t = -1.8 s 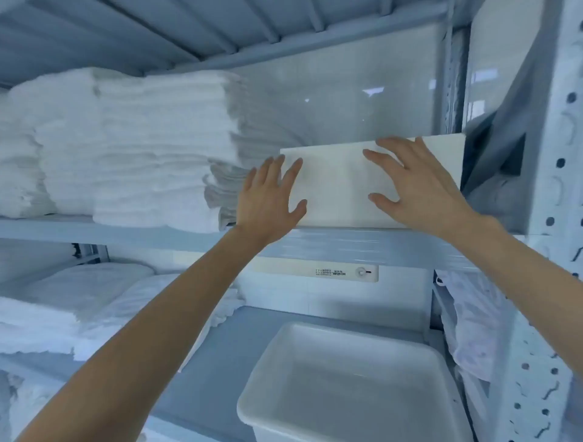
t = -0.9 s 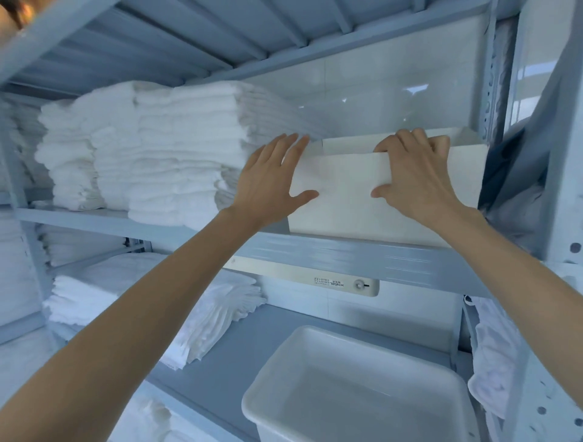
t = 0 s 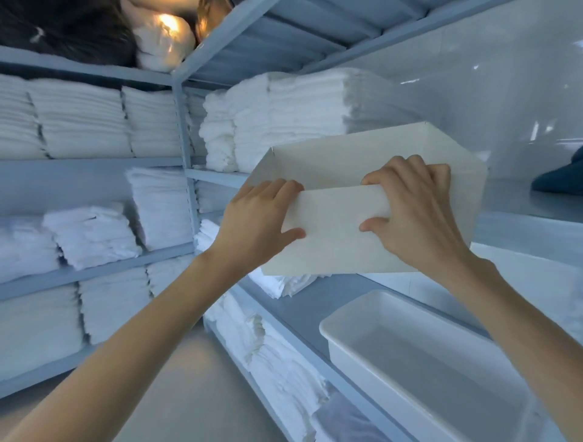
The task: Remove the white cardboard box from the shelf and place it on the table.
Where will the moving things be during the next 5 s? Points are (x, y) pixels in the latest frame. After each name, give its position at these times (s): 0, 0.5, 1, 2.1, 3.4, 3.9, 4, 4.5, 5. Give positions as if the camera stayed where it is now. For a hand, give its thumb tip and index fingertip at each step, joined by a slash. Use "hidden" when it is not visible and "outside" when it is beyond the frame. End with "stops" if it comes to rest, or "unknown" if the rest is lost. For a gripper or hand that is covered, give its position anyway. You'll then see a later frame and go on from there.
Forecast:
white cardboard box: (355, 200) (148, 339) outside outside outside outside outside outside outside
left hand: (301, 231)/(293, 191) (86, 399)/(64, 370) outside outside outside outside outside unknown
right hand: (362, 229)/(368, 187) (195, 371)/(190, 336) (21, 415)/(34, 363) (1, 428)/outside outside outside outside outside outside

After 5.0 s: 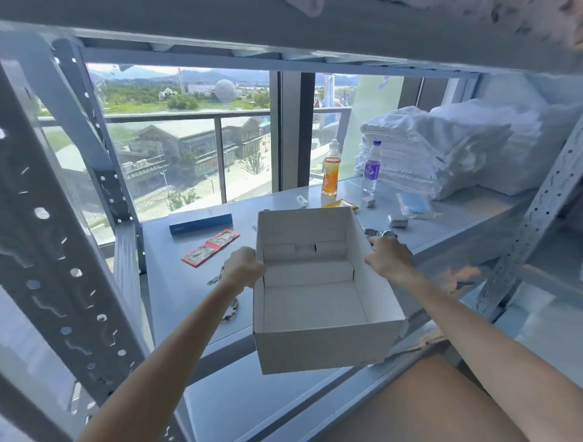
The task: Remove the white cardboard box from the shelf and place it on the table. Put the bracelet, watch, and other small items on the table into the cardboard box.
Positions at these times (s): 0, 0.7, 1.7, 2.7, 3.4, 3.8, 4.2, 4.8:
white cardboard box: (321, 290) (345, 356) (303, 262) (305, 270) (323, 267) (324, 269) (319, 269) (325, 269)
dark beaded bracelet: (230, 311) (230, 311) (230, 311) (230, 311) (247, 239) (292, 225) (297, 241) (299, 248)
silver charm chain: (217, 278) (217, 278) (217, 278) (217, 278) (217, 278) (217, 278) (221, 274) (227, 269)
left hand: (253, 271)/(258, 272) (256, 341)/(258, 343) (246, 245)/(250, 246) (221, 297)/(220, 286) (234, 232)/(234, 228) (281, 217)/(283, 215) (290, 225)/(293, 228) (218, 277)/(216, 269)
right hand: (376, 257)/(376, 256) (398, 304)/(393, 302) (344, 228)/(340, 227) (334, 230)/(328, 217) (344, 226)/(336, 221) (347, 225)/(343, 224) stops

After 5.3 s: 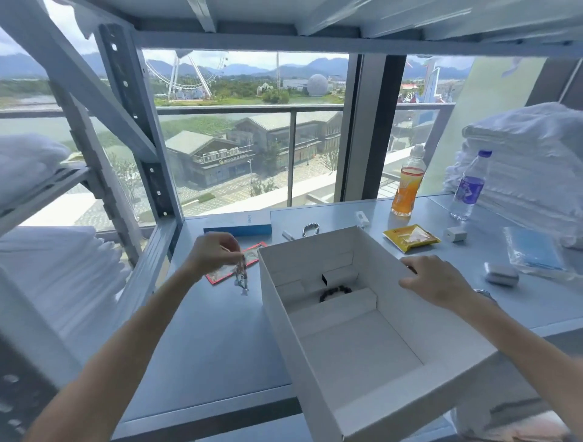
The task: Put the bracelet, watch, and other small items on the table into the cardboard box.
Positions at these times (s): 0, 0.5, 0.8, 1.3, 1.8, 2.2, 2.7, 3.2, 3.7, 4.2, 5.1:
white cardboard box: (364, 337) (359, 338) (360, 337) (343, 330) (298, 344) (296, 321) (286, 311) (304, 334) (310, 333) (331, 342) (323, 336)
silver charm chain: (240, 273) (334, 248) (329, 277) (336, 297) stops
metal wristwatch: (485, 294) (485, 294) (485, 294) (485, 294) (485, 294) (485, 294) (485, 294) (485, 294) (485, 294) (485, 294) (429, 251)
left hand: (237, 259)/(238, 257) (317, 224)/(324, 222) (327, 250)/(334, 250) (404, 415)/(387, 399) (235, 390)/(231, 397) (237, 314)/(268, 318) (324, 329)/(294, 339) (238, 292)/(249, 268) (252, 274)/(255, 248) (252, 275)/(247, 252) (245, 286)/(237, 264)
right hand: (406, 280)/(415, 282) (406, 279)/(411, 283) (405, 278)/(403, 281) (387, 283)/(379, 263) (385, 286)/(373, 275) (363, 316)/(380, 305) (370, 326)/(386, 323) (395, 282)/(397, 279) (367, 259)/(356, 233) (381, 263)/(372, 252) (420, 259)/(414, 241)

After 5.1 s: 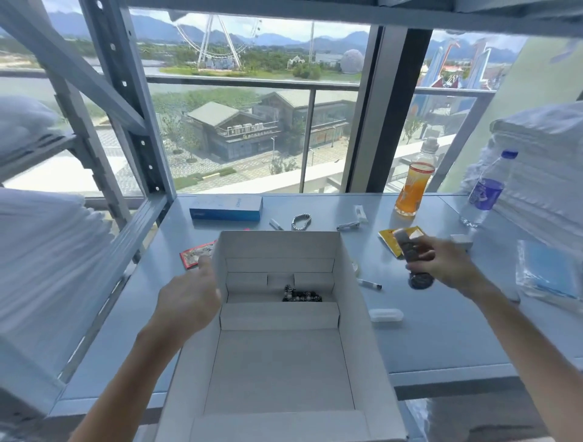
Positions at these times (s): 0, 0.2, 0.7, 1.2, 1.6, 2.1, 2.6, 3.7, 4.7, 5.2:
white cardboard box: (281, 342) (282, 341) (286, 339) (286, 333) (278, 324) (271, 333) (282, 335) (283, 338) (217, 341) (201, 335)
metal wristwatch: (414, 264) (361, 210) (320, 292) (232, 251) stops
silver link bracelet: (301, 221) (301, 221) (301, 221) (301, 221) (300, 222) (304, 230) (295, 226) (306, 282) (228, 240) (228, 240)
left hand: (203, 279)/(200, 254) (202, 280)/(199, 255) (203, 281)/(202, 259) (204, 279)/(205, 260) (201, 284)/(203, 265) (205, 286)/(203, 281) (203, 282)/(203, 267) (205, 282)/(204, 275) (127, 310)/(132, 300) (102, 308)/(99, 291)
right hand: (406, 271)/(403, 249) (349, 214)/(352, 179) (308, 289)/(300, 285) (303, 222)/(302, 225) (317, 225)/(309, 223) (314, 229)/(311, 227) (306, 207)/(298, 202) (306, 269)/(299, 275) (262, 243)/(254, 247) (253, 242)/(241, 245)

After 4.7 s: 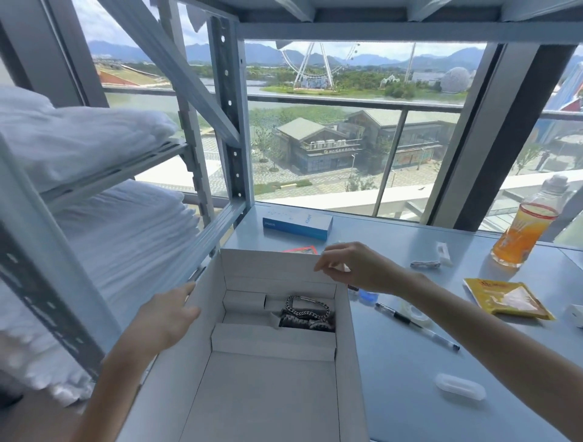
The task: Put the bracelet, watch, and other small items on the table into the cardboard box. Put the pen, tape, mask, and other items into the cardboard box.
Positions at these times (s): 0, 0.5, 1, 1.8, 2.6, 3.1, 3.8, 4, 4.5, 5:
white cardboard box: (264, 355) (251, 343) (265, 313) (276, 306) (321, 316) stops
small clear plastic case: (460, 387) (460, 387) (460, 387) (460, 387) (460, 387) (498, 369) (456, 372) (448, 367) (454, 363) (449, 360)
small white tube: (443, 253) (443, 253) (443, 253) (443, 253) (443, 253) (443, 253) (443, 253) (443, 253) (443, 255) (421, 263)
left hand: (195, 304)/(200, 295) (177, 296)/(178, 280) (201, 260)/(199, 256) (260, 252)/(268, 236) (453, 378)/(462, 360) (447, 360)/(451, 351) (467, 380)/(466, 369) (457, 375)/(453, 365) (458, 367)/(451, 356) (453, 369)/(444, 353)
right hand: (325, 268)/(316, 270) (316, 262)/(305, 262) (384, 274)/(371, 272) (408, 325)/(398, 303) (546, 403)/(523, 383) (515, 379)/(514, 365) (523, 321)/(507, 313) (461, 272)/(444, 265) (448, 259)/(446, 264) (432, 281)/(437, 276)

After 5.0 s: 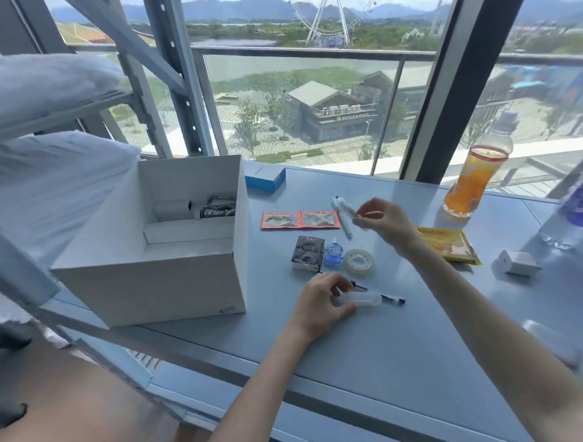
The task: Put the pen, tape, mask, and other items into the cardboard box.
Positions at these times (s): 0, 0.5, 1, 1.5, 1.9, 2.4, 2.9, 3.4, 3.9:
white cardboard box: (164, 244) (164, 244) (164, 244) (137, 232) (143, 229) (156, 231) (158, 235) (161, 238) (158, 234)
small clear plastic case: (359, 298) (359, 294) (275, 202) (171, 204) (175, 214) (170, 214) stops
small white tube: (346, 207) (357, 292) (265, 196) hidden hidden hidden hidden hidden hidden
metal nail clipper: (366, 214) (366, 214) (366, 214) (366, 214) (366, 214) (361, 214) (357, 213) (352, 222) (219, 167)
left hand: (354, 305)/(349, 290) (345, 314)/(333, 291) (205, 250)/(196, 241) (161, 261)/(126, 272) (158, 259)/(130, 272) (177, 271)/(143, 276) (249, 265)/(235, 238) (239, 265)/(227, 243) (161, 254)/(141, 262)
right hand: (353, 224)/(358, 218) (361, 306)/(364, 293) (273, 218)/(278, 198) (178, 204)/(176, 195) (186, 214)/(185, 207) (216, 174)/(208, 177) (367, 219)/(360, 215) (358, 219)/(356, 219) (227, 168)/(222, 165)

